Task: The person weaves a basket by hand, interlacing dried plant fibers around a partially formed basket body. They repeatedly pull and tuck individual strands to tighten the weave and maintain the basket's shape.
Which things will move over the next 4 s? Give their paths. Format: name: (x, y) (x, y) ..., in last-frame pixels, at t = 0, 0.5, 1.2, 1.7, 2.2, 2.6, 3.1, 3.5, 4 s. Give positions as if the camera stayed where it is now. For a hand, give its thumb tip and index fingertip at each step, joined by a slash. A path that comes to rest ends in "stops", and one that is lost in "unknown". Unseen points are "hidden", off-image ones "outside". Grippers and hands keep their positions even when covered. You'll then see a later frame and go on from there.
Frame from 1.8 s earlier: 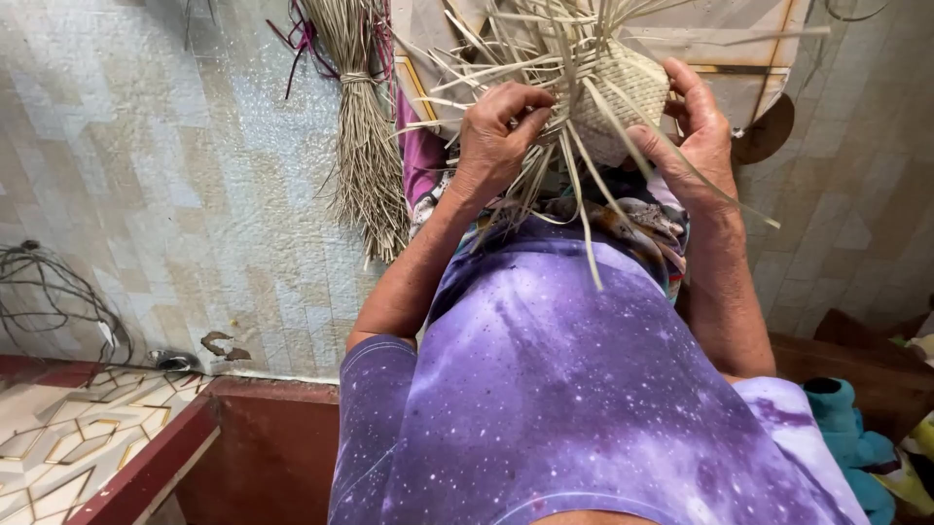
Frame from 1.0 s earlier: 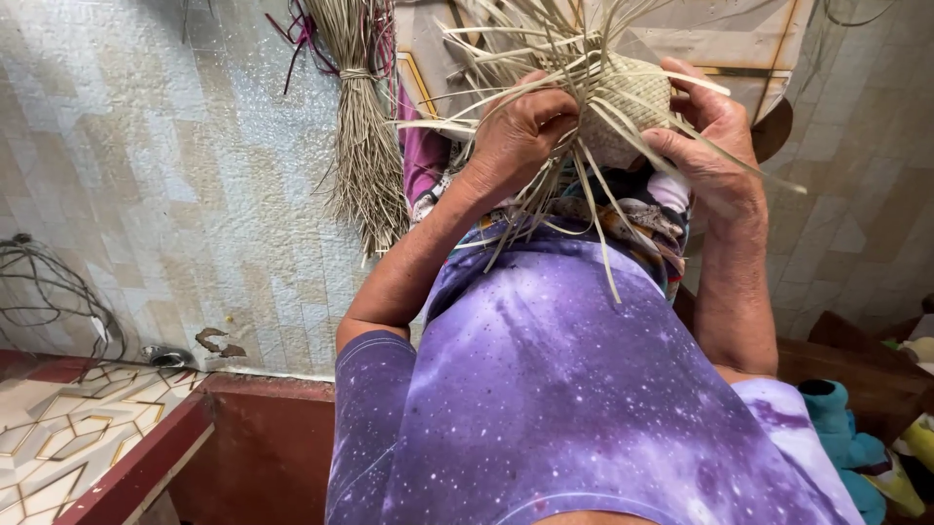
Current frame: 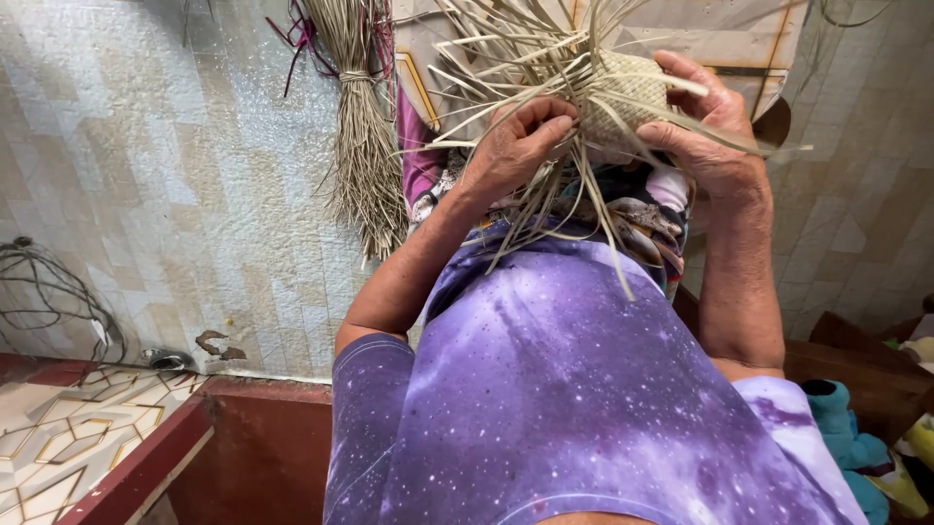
partially woven straw basket: (603, 101) (595, 93) (581, 87) (576, 84) (569, 86) (579, 89) (579, 87) (592, 100) (592, 106)
left hand: (568, 122)/(581, 120) (552, 120)/(550, 110) (549, 123)/(538, 127) (575, 129)/(563, 117) (522, 97)/(522, 99) (402, 103)/(359, 110) (552, 126)/(553, 119) (577, 143)/(574, 143) (578, 140)/(568, 143)
right hand: (640, 133)/(658, 58) (633, 130)/(654, 130) (585, 88)/(616, 108) (578, 83)/(604, 99) (587, 105)/(604, 110) (587, 119)/(608, 134) (585, 135)/(591, 142) (569, 145)/(645, 46) unknown

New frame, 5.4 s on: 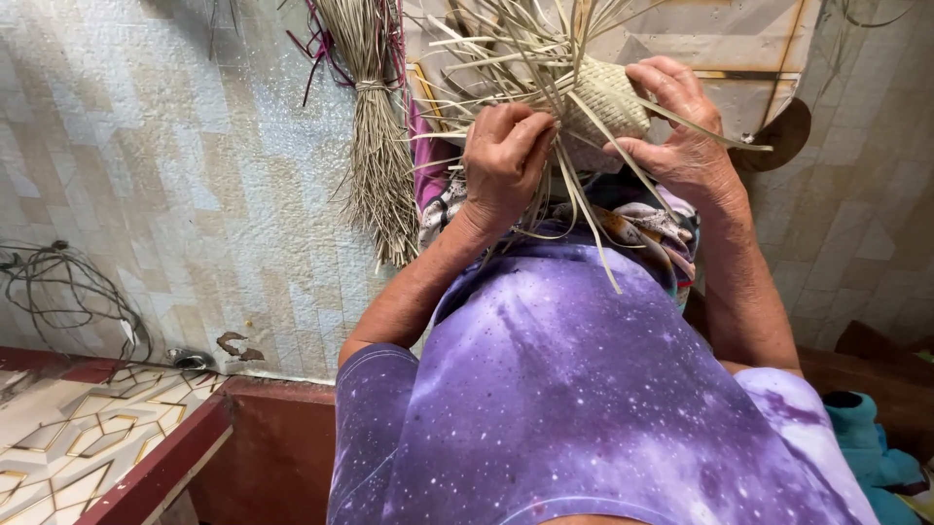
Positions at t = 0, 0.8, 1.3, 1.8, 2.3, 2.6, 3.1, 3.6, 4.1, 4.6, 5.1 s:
partially woven straw basket: (588, 102) (591, 103) (593, 103) (587, 101) (594, 104) (595, 105) (581, 93) (578, 88) (582, 89) (574, 87) (554, 95)
left hand: (554, 124)/(545, 118) (557, 129)/(557, 130) (561, 126)/(557, 135) (560, 148)/(567, 141) (571, 129)/(568, 132) (577, 128)/(565, 137) (561, 142)/(558, 132) (560, 135)/(550, 127) (560, 129)/(560, 125) (558, 149)/(555, 134) (560, 150)/(565, 134)
right hand: (604, 147)/(628, 71) (622, 139)/(627, 70) (602, 140)/(624, 113) (577, 137)/(570, 117) (584, 167)/(577, 177) (579, 168)/(576, 172) (583, 127)/(562, 113) (569, 140)/(575, 133) (567, 148)/(570, 136) (594, 121)/(551, 124) (567, 97)/(547, 83)

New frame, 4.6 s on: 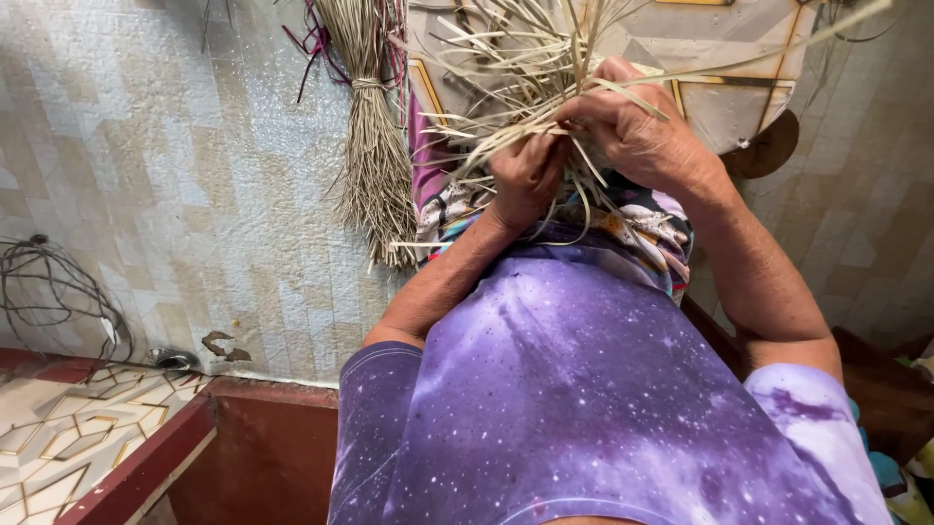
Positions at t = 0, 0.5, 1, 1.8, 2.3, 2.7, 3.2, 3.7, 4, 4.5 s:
partially woven straw basket: (581, 82) (561, 89) (583, 80) (598, 100) (599, 99) (597, 102) (588, 88) (588, 89) (585, 90) (596, 93)
left hand: (562, 145)/(560, 129) (566, 144)/(572, 128) (567, 132)/(554, 106) (575, 121)/(567, 138) (564, 135)/(567, 135) (557, 134)/(553, 145) (567, 135)/(571, 145) (574, 131)/(569, 128) (580, 137)/(583, 130) (586, 132)/(586, 132)
right hand: (600, 116)/(558, 118) (574, 92)/(554, 78) (570, 131)/(566, 118) (616, 133)/(652, 62) (615, 150)/(597, 125) (621, 162)/(599, 159) (580, 123)/(576, 112) (582, 125)/(583, 124) (579, 124)/(581, 124) (591, 121)/(591, 116)

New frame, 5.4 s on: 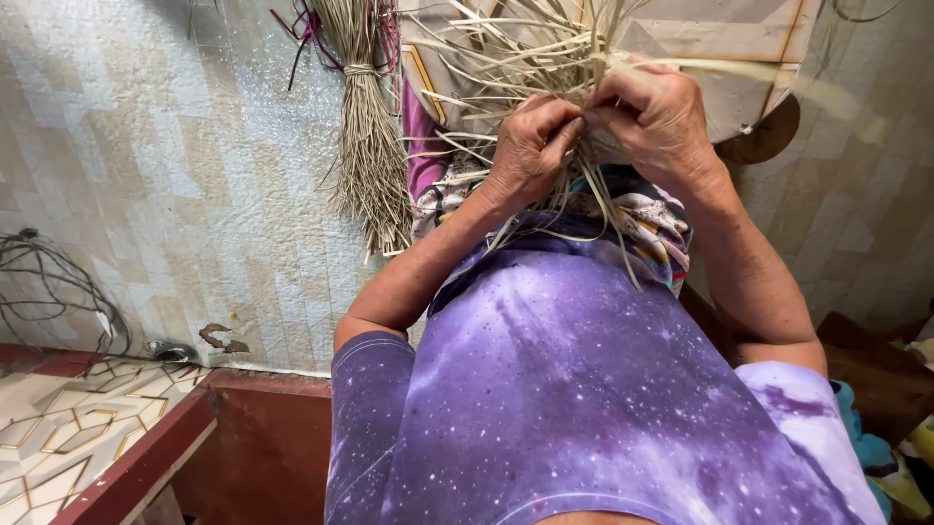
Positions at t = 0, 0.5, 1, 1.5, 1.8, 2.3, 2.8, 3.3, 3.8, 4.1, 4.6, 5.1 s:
partially woven straw basket: (595, 82) (606, 87) (613, 82) (595, 71) (596, 77) (605, 91) (603, 100) (603, 98) (601, 90) (595, 84) (599, 90) (603, 98)
left hand: (580, 119)/(582, 123) (584, 116)/(580, 131) (590, 118)/(584, 114) (578, 123)/(577, 109) (573, 111)/(570, 121) (567, 132)/(568, 134) (564, 151)/(568, 139) (564, 139)/(567, 139) (571, 134)/(569, 139) (569, 130)/(573, 124) (566, 127)/(559, 141) (574, 129)/(565, 140)
right hand: (585, 108)/(588, 108) (596, 145)/(593, 149) (618, 126)/(595, 110) (585, 112)/(580, 104) (585, 137)/(588, 103) (585, 158)/(590, 151) (574, 152)/(589, 160) (593, 155)/(570, 139) (586, 134)/(573, 123) (570, 116)/(560, 107) (587, 146)/(576, 149) (600, 146)/(608, 155)

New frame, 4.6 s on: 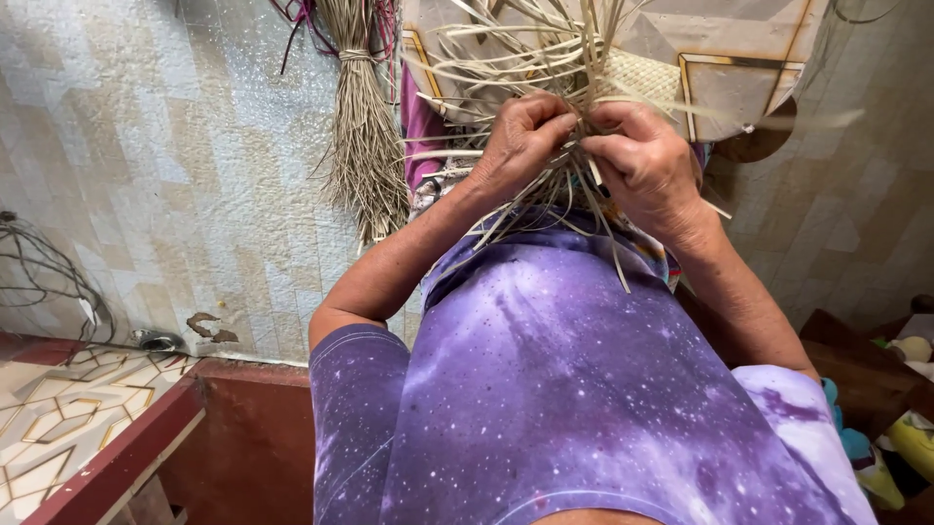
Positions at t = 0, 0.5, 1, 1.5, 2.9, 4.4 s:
partially woven straw basket: (609, 85) (613, 93) (607, 79) (588, 71) (601, 79) (602, 80)
left hand: (573, 121)/(565, 135) (581, 123)/(572, 134) (584, 114)/(578, 122) (559, 70)/(547, 90) (578, 105)/(560, 122) (570, 109)/(555, 122)
right hand: (595, 142)/(583, 144) (607, 141)/(615, 151) (606, 117)/(581, 95) (708, 86)/(711, 52) (592, 128)/(579, 134) (591, 136)/(598, 129)

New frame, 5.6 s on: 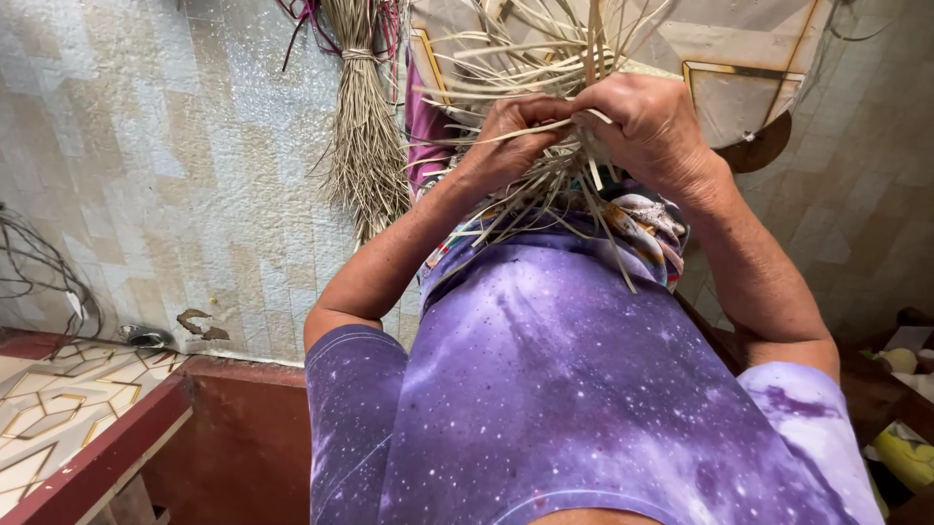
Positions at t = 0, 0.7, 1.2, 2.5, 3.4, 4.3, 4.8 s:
partially woven straw basket: (598, 79) (601, 78) (620, 95) (602, 86) (612, 94) (609, 95) (602, 97)
left hand: (573, 130)/(586, 118) (586, 116)/(584, 118) (590, 117)/(584, 120) (586, 126)/(590, 119) (581, 125)/(589, 129) (596, 135)/(590, 140) (588, 128)/(592, 128)
right hand: (575, 110)/(577, 106) (569, 122)/(585, 117) (592, 159)/(609, 160) (595, 122)/(597, 123) (588, 154)/(592, 153) (623, 137)/(597, 120) (610, 106)/(595, 104)

